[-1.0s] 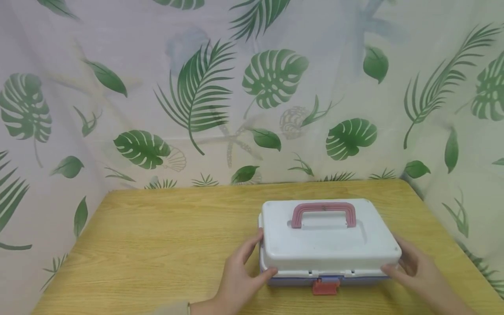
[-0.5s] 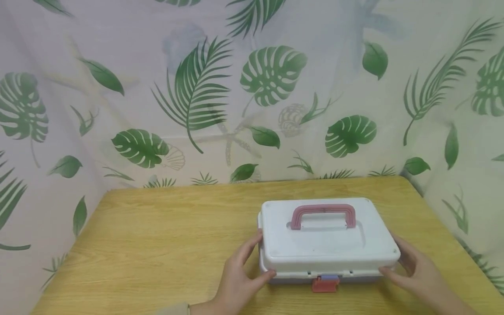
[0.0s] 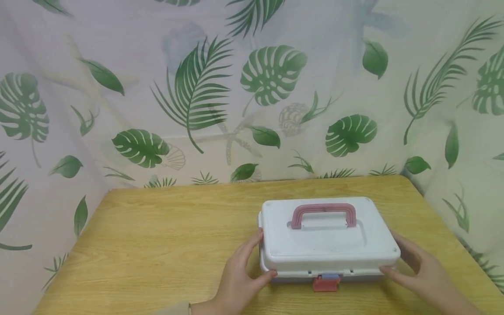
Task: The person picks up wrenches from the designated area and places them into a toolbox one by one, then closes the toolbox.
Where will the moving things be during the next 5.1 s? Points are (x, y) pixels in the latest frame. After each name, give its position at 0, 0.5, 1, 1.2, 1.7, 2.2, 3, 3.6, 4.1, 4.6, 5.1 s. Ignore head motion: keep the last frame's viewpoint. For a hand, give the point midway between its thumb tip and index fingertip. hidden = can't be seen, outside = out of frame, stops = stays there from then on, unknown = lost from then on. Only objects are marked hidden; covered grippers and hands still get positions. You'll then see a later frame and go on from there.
pink toolbox latch: (326, 284) (326, 284) (326, 284) (326, 284) (326, 284) (326, 284) (328, 289) (332, 296) (335, 293) (337, 275) (336, 273)
left hand: (276, 244) (279, 244) (293, 250) (300, 250) (314, 255) (322, 259) (328, 258) (330, 257) (331, 261) (331, 257) (329, 255)
right hand: (380, 240) (383, 240) (376, 243) (368, 246) (347, 256) (343, 257) stops

